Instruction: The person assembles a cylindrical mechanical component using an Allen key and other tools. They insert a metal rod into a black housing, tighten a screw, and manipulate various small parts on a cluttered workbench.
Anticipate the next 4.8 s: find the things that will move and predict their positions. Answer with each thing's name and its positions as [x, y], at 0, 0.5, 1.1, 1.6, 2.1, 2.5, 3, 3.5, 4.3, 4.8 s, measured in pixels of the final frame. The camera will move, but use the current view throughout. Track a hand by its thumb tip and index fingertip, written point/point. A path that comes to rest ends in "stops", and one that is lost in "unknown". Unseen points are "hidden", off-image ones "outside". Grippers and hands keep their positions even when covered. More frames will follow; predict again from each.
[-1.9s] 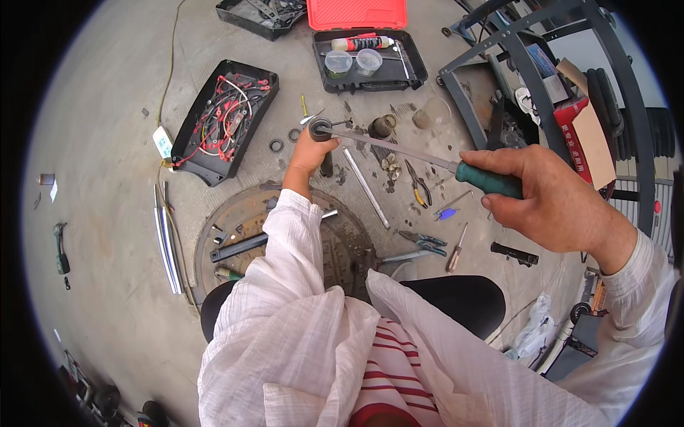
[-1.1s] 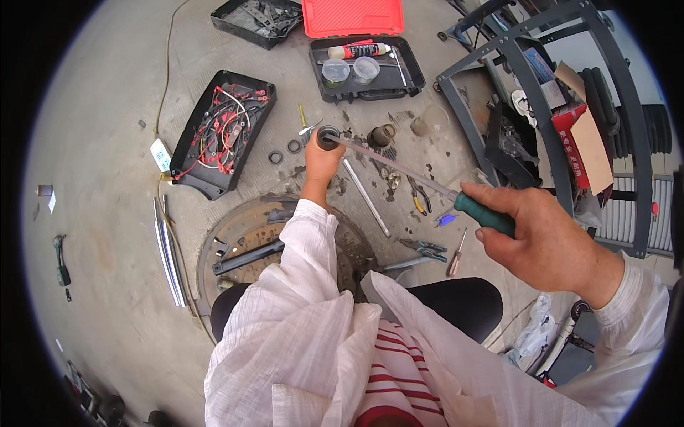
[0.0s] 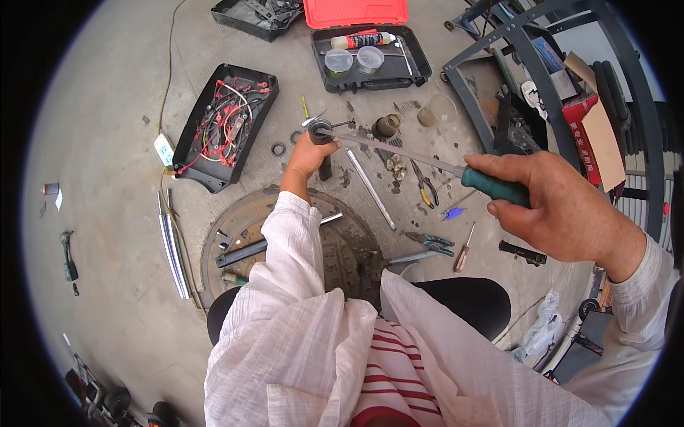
long green-handled screwdriver: [433, 161] [406, 150] [412, 155] [421, 147] [407, 152] [431, 155] [404, 158] [422, 151] [370, 159] [366, 148]
hollow black fork housing tube: [323, 149] [320, 136] [317, 142] [319, 140] [314, 142] [319, 146] [314, 142] [315, 151] [297, 150] [319, 159]
black rubber seal ring: hidden hidden hidden hidden hidden hidden hidden hidden [293, 132] [290, 77]
left hand: [339, 144]/[333, 139] [335, 125]/[326, 124] [334, 134]/[322, 126] [333, 134]/[326, 127] [328, 130]/[317, 128] [334, 141]/[329, 135] [328, 132]/[318, 129] [329, 146]/[326, 139] [309, 134]/[302, 133] [316, 127]/[312, 131]
right hand: [506, 207]/[485, 171] [478, 208]/[459, 162] [488, 207]/[468, 168] [493, 195]/[475, 160] [488, 203]/[461, 159] [503, 199]/[482, 161] [475, 213]/[459, 171] [498, 195]/[472, 156] [445, 214]/[426, 172] [406, 213]/[406, 182]

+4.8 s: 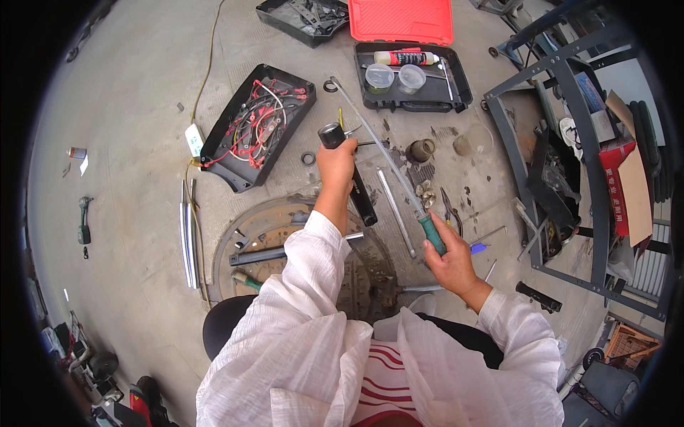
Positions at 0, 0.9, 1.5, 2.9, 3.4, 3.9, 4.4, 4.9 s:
long green-handled screwdriver: [398, 171] [371, 112] [363, 179] hidden [417, 256] stops
hollow black fork housing tube: [348, 174] [218, 177] [190, 212] [559, 291] [547, 276] [536, 310] [533, 300] [532, 301]
black rubber seal ring: [330, 86] [332, 83] [309, 169] [300, 168] stops
left hand: [349, 141]/[345, 144] [231, 151]/[223, 159] [245, 180]/[230, 172] [496, 269]/[515, 257] [467, 251]/[492, 216] [358, 221]/[361, 195] [353, 227]/[356, 200] [336, 204]/[333, 182]
right hand: [428, 244]/[433, 212] [399, 150]/[400, 133] [403, 202]/[397, 188] [480, 239]/[451, 252] [538, 264]/[527, 263] [529, 303]/[535, 313] [527, 293]/[533, 305] [493, 286]/[495, 288]

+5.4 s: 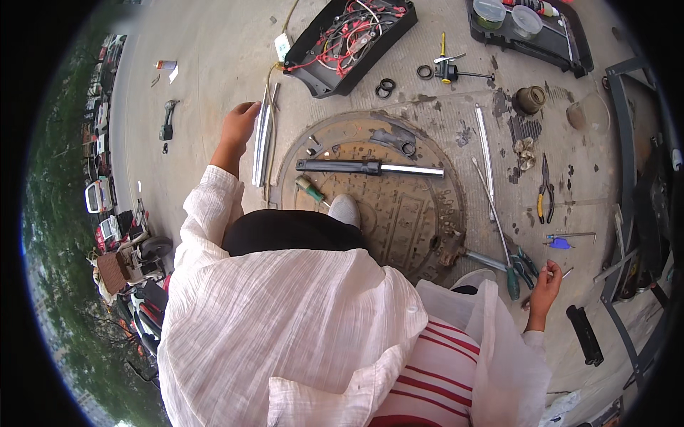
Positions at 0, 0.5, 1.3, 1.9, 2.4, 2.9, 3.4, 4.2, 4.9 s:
black fork leg with chrome tube: [370, 168] [375, 169] [349, 162] [362, 149] [357, 159] [335, 89] [341, 151] [382, 131] [382, 128]
left hand: [257, 104]/[257, 106] [331, 168]/[331, 155] [336, 175]/[336, 160] [369, 167]/[372, 148] [372, 173]/[373, 154] [306, 61]/[318, 66] [324, 97]/[365, 113] [358, 135]/[361, 112] [381, 143]/[381, 128]
right hand: [545, 267]/[549, 261] [537, 257]/[537, 250] [513, 254]/[513, 246] [506, 249]/[506, 243] [500, 248]/[501, 243] [414, 228]/[419, 202] [325, 148]/[332, 117] [364, 138]/[377, 123] [530, 263]/[537, 254]

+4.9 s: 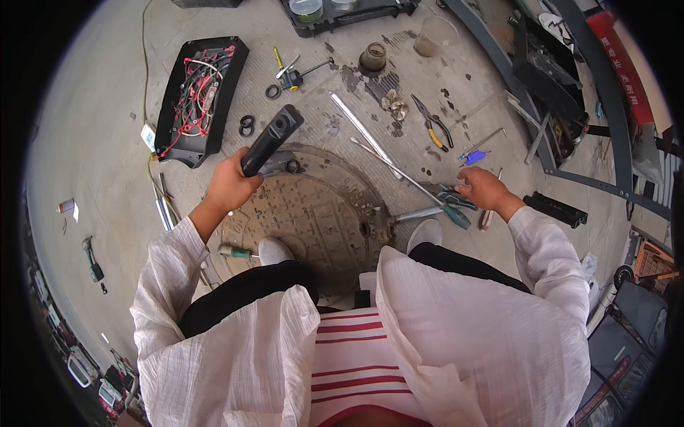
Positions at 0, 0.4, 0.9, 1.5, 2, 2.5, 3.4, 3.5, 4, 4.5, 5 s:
black fork leg with chrome tube: [254, 160] [271, 178] [261, 191] [277, 192] [268, 189] [308, 166] [276, 195] stops
long silver Allen key: [483, 142] [483, 142] [483, 142] [469, 134] [471, 146] [470, 143] [482, 139] [481, 140] [484, 136] [484, 130] [492, 126]
blue-tipped steel bolt: hidden hidden [453, 160] [437, 151] [442, 168] [425, 164] [415, 154] [414, 155] [416, 155] [414, 152] [410, 147]
left hand: [261, 174]/[255, 161] [294, 185]/[278, 178] [293, 195]/[281, 185] [303, 192]/[294, 178] [290, 192]/[280, 176] [362, 160]/[353, 152] [423, 160]/[417, 152] [424, 158]/[417, 150] [422, 159]/[413, 155] [416, 157]/[405, 157] [416, 153]/[419, 149]
right hand: [456, 191]/[458, 180] [440, 208]/[444, 204] [478, 161]/[481, 162] [467, 130]/[464, 137] [459, 150]/[457, 150] [465, 139]/[459, 142] [470, 135]/[461, 139] [468, 135]/[460, 140] [468, 132]/[460, 137] [464, 129]/[457, 135] [488, 120]/[475, 127]

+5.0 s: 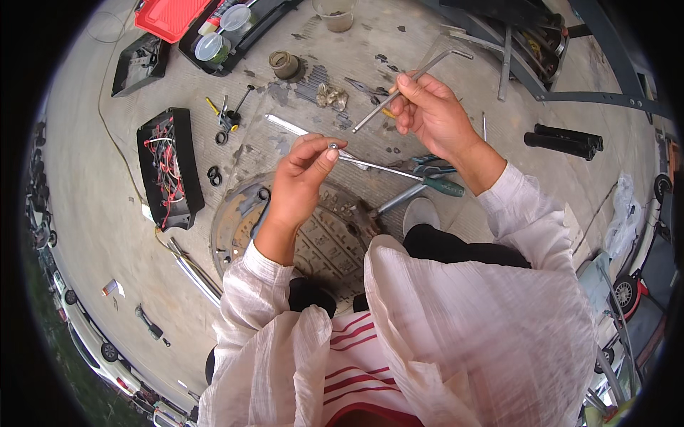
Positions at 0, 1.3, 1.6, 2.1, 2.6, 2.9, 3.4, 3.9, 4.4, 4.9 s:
long silver Allen key: [406, 83] [385, 113] [385, 105] [402, 84] [352, 117] [366, 116] [331, 137] [319, 146] [316, 141] [313, 145]
blue-tipped steel bolt: [333, 147] [190, 225] [211, 253] [213, 256] [208, 245] [208, 245] [208, 245] [199, 246] stops
small steel bolt: [221, 250] [221, 250] [221, 250] [221, 250] [215, 250] [212, 251] [215, 240] [203, 244] stops
left hand: [337, 154]/[343, 145] [189, 232]/[190, 224] [213, 254]/[213, 249] [217, 255]/[212, 253] [225, 252]/[223, 246] [216, 252]/[212, 250] [217, 246]/[211, 251] [208, 245]/[206, 248] [228, 258]/[224, 261] [227, 264]/[224, 265]
right hand: [405, 75]/[398, 91] [378, 99]/[385, 114] [378, 62]/[377, 87] [410, 45]/[383, 63] [344, 87]/[343, 107] [365, 88]/[354, 106] [315, 106]/[326, 127] [302, 115]/[314, 134] [297, 110]/[312, 128] [293, 114]/[308, 132]

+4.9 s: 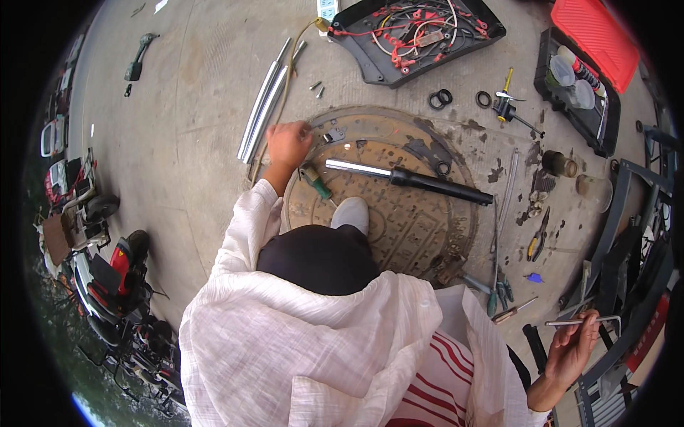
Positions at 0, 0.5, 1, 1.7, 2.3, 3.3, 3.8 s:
long silver Allen key: [584, 321] [583, 317] [584, 315] [571, 319] [552, 323] [553, 312] [553, 313]
small black sleeve cap: [310, 131] [323, 137] [289, 138] [265, 50] [284, 37] stops
left hand: [310, 135]/[304, 130] [325, 142]/[314, 141] [295, 141]/[285, 138] [267, 53]/[260, 51] [284, 41]/[276, 36] [281, 39]/[275, 35] [284, 36]/[286, 33]
right hand: [598, 316]/[588, 315] [597, 313]/[586, 311] [595, 315]/[585, 312] [585, 316]/[576, 315] [563, 319]/[553, 321] [562, 307]/[553, 311] [563, 307]/[553, 312]

